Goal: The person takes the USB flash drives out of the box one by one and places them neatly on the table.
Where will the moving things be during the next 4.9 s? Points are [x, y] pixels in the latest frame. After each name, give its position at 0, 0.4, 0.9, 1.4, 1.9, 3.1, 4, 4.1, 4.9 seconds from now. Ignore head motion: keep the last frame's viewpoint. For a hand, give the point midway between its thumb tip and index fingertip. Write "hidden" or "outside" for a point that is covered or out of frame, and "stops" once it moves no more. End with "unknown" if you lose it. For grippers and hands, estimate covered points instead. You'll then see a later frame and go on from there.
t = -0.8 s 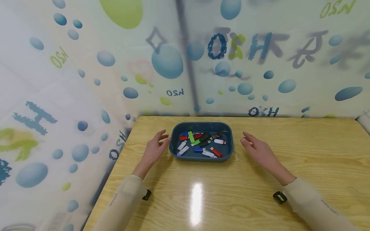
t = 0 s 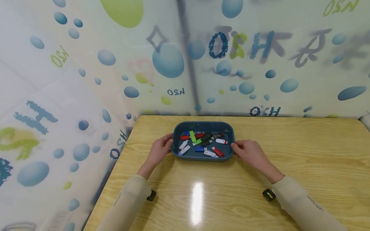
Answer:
dark blue plastic box: [203, 141] [211, 140] [222, 139] [230, 139] stops
red USB flash drive: [218, 152] [218, 152] [218, 152] [218, 152] [218, 152] [242, 148] [275, 130] [278, 132] [284, 140]
left hand: [171, 137] [178, 137] [189, 136] [196, 135] stops
right hand: [230, 150] [241, 148] [251, 145] [258, 143] [244, 139] [239, 151] [270, 132] [274, 135] [281, 145]

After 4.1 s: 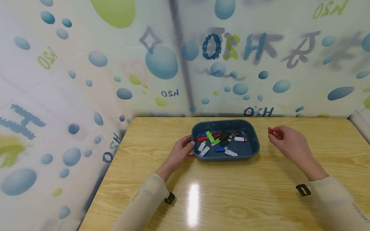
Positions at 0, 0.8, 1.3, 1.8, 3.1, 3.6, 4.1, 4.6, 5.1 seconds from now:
red USB flash drive: [272, 132] [278, 140] [277, 142] [277, 142] [277, 147] stops
white USB flash drive: [231, 153] [231, 153] [231, 153] [231, 153] [230, 150] [230, 150] [230, 148] [229, 142] [234, 137]
right hand: [268, 135] [274, 144] [274, 146] [274, 147] [228, 152] [229, 153] [229, 151] [226, 146] [232, 140]

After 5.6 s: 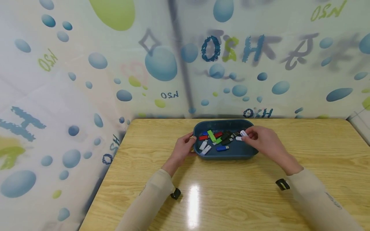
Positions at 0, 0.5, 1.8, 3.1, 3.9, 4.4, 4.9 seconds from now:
white USB flash drive: [244, 134] [264, 132] [289, 143] [291, 150] [287, 141] [285, 144] [285, 144]
right hand: [242, 138] [260, 136] [286, 149] [289, 152] [285, 147] [285, 150] [285, 151]

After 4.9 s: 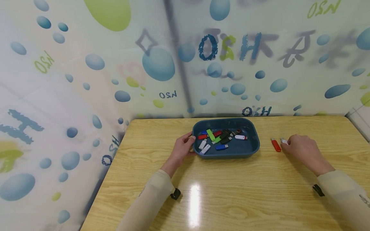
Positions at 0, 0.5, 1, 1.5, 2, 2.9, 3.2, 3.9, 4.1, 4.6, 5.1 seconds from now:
right hand: [284, 149] [284, 141] [266, 132] [237, 132] [220, 140] [215, 149] [221, 149] [223, 150] [224, 151] [226, 149] [225, 142]

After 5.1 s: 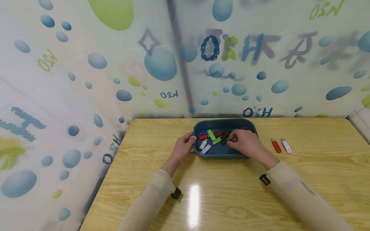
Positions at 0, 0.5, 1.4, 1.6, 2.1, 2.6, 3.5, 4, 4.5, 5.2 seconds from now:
blue USB flash drive: hidden [249, 135] [289, 136] [292, 141] [299, 146] stops
right hand: [226, 142] [241, 137] [283, 137] [287, 138] [294, 144] [296, 148] [271, 132] [237, 130] [226, 134] [221, 136]

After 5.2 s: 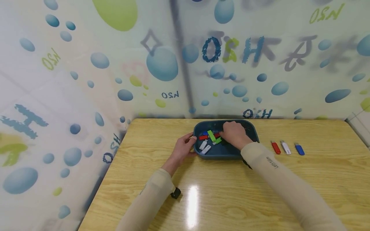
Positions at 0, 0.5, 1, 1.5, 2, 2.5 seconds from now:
black USB flash drive: hidden hidden [225, 136] [226, 132] [229, 131] [240, 128]
right hand: [221, 136] [222, 136] [224, 137] [227, 133] [230, 131] [240, 129]

